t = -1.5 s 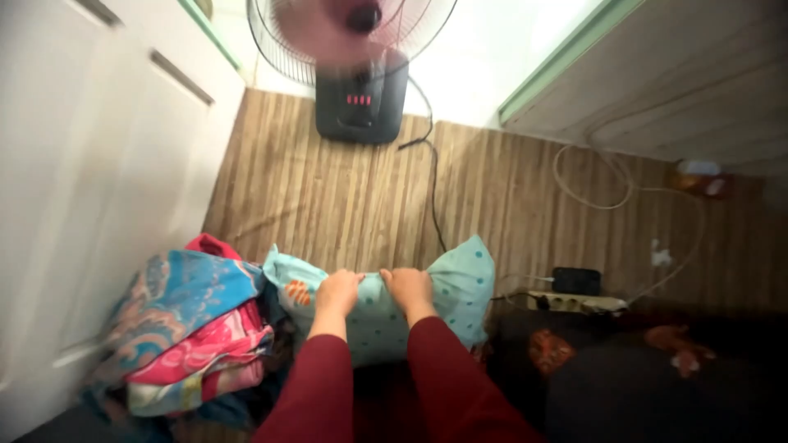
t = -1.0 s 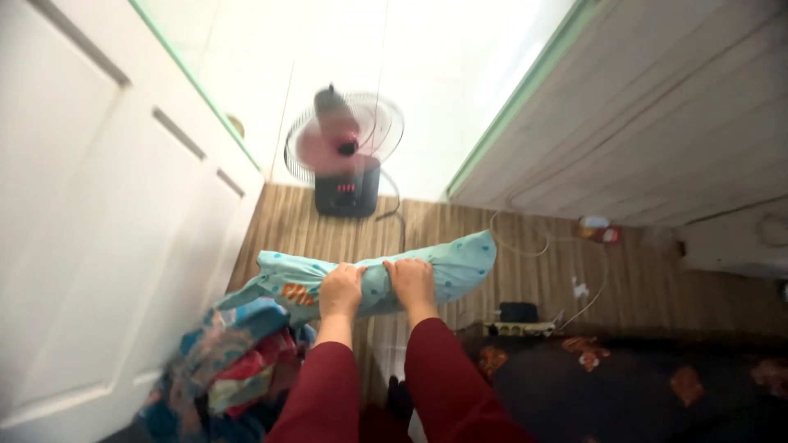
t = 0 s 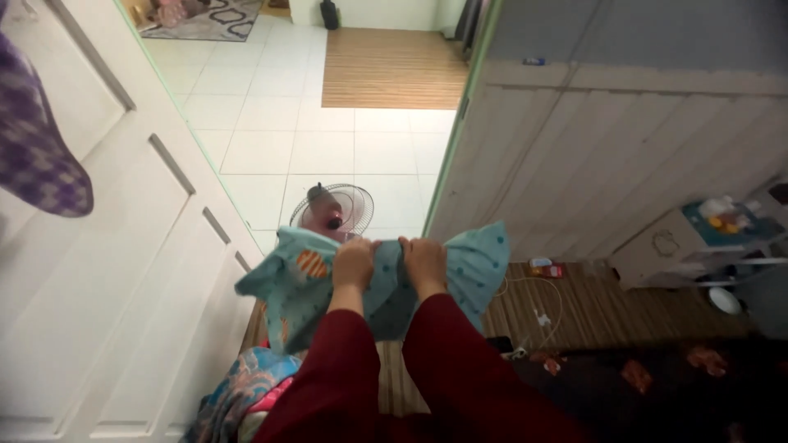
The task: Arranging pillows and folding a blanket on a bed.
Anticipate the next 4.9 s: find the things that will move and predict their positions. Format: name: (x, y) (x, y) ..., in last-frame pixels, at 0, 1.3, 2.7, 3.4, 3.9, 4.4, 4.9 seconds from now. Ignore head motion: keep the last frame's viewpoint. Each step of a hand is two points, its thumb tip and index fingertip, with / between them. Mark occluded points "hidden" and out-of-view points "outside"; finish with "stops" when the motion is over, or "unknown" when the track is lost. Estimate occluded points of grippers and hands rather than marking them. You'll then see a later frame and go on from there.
light mint polka-dot pillow: (384, 290) (537, 263) (604, 401) outside outside outside outside
left hand: (378, 240)/(369, 249) (552, 202)/(538, 207) (672, 367)/(648, 355) outside outside outside outside
right hand: (400, 237)/(410, 251) (583, 206)/(581, 218) (703, 398)/(693, 419) outside outside outside outside

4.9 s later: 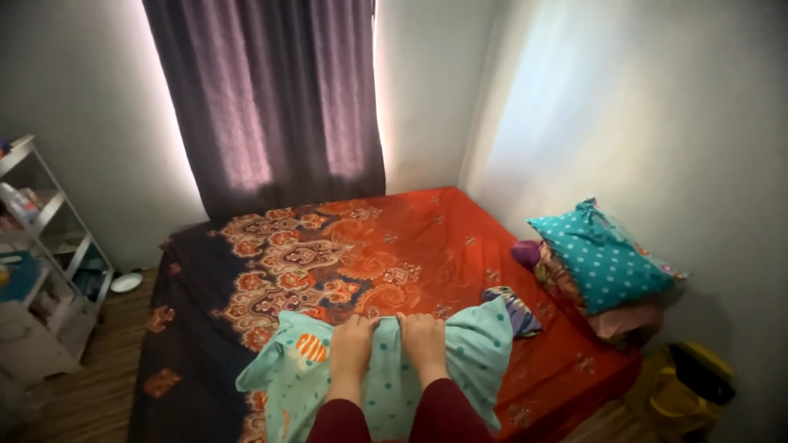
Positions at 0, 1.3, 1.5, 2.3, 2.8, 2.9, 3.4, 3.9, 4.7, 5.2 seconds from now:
light mint polka-dot pillow: (387, 374) (421, 288) (426, 287) (450, 276) (481, 254) (487, 252) (506, 242) (512, 241) (532, 210) (542, 212)
left hand: (377, 322)/(367, 327) (422, 235)/(410, 243) (424, 235)/(415, 242) (447, 227)/(436, 234) (477, 213)/(465, 219) (482, 211)/(469, 217) (495, 205)/(483, 213) (499, 200)/(488, 208) (514, 180)/(506, 186) (531, 179)/(525, 183)
right hand: (397, 315)/(408, 326) (441, 229)/(448, 243) (444, 229)/(450, 242) (464, 226)/(471, 236) (491, 209)/(497, 218) (496, 209)/(501, 218) (508, 198)/(515, 206) (512, 198)/(518, 206) (533, 173)/(535, 185) (544, 182)/(543, 196)

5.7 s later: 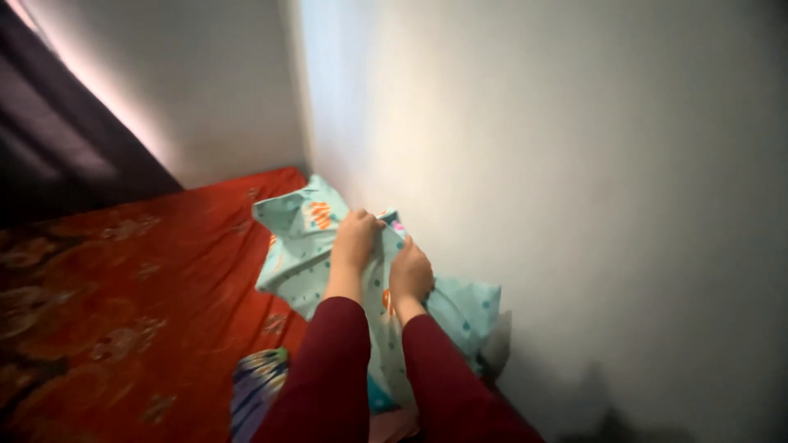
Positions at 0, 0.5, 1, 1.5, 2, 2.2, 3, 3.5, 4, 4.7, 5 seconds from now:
light mint polka-dot pillow: (374, 295) (413, 278) (413, 281) (417, 270) (415, 266) (416, 275) (421, 272) (424, 267) (430, 273) (427, 269) (432, 265)
left hand: (377, 225)/(379, 227) (429, 240)/(425, 241) (401, 272)/(389, 251) (396, 300)/(389, 277) (398, 302)/(394, 280) (398, 299)/(395, 293) (385, 303)/(363, 302) (375, 284)/(352, 288) (366, 267)/(362, 266) (416, 290)/(399, 271) (415, 286)/(399, 268)
right hand: (409, 237)/(403, 252) (460, 253)/(454, 266) (438, 277)/(447, 265) (409, 304)/(419, 271) (414, 301)/(423, 268) (417, 302)/(425, 275) (432, 296)/(436, 292) (436, 287)/(439, 287) (438, 275)/(442, 278) (432, 296)/(445, 277) (433, 290)/(445, 272)

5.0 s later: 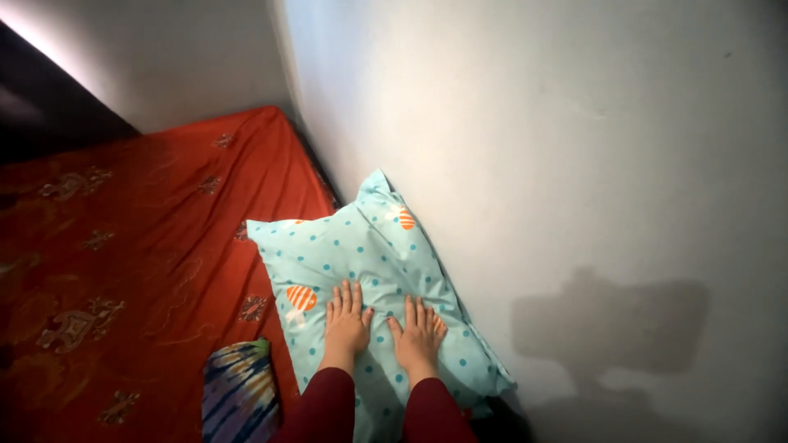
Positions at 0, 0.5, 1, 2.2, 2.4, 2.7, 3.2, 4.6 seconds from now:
light mint polka-dot pillow: (376, 308) (353, 329) stops
left hand: (370, 308)/(354, 281) (359, 310)/(353, 289) (339, 324)/(330, 300) (159, 327)/(141, 300) (143, 323)/(120, 297) (119, 331)/(88, 308) (8, 441)/outside outside
right hand: (389, 319)/(410, 295) (382, 311)/(401, 289) (359, 326)/(379, 300) (190, 314)/(206, 271) (179, 303)/(189, 260) (144, 319)/(147, 270) (20, 426)/(5, 374) outside

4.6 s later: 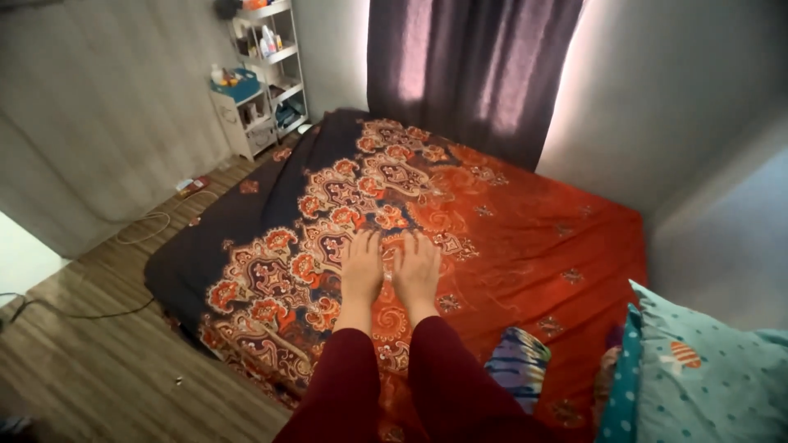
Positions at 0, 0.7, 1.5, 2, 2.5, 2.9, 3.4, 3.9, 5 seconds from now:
left hand: (379, 248)/(376, 231) (258, 201)/(254, 186) (169, 172)/(161, 160) (143, 176)/(131, 166) (40, 173)/(25, 162) outside outside outside outside
right hand: (398, 250)/(408, 231) (269, 197)/(279, 181) (181, 163)/(189, 147) (156, 165)/(160, 148) (55, 162)/(57, 144) (2, 169)/(1, 152) outside outside outside

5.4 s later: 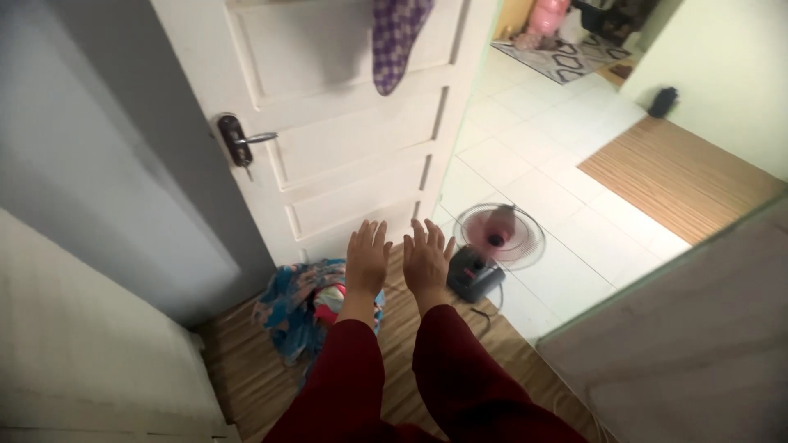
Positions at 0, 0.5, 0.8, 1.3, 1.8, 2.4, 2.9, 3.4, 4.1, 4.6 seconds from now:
left hand: (390, 242)/(383, 221) (347, 217)/(338, 199) (334, 205)/(323, 190) (333, 179)/(321, 168) (317, 179)/(301, 171) (294, 177)/(281, 170) (285, 183)/(276, 175) (304, 202)/(298, 194) (337, 239)/(333, 232) (349, 259)/(345, 249)
right hand: (405, 238)/(415, 218) (361, 211)/(367, 192) (349, 200)/(354, 183) (348, 168)/(351, 150) (333, 167)/(335, 147) (313, 169)/(313, 153) (310, 180)/(313, 166) (328, 200)/(333, 184) (347, 246)/(352, 231) (351, 258)/(356, 242)

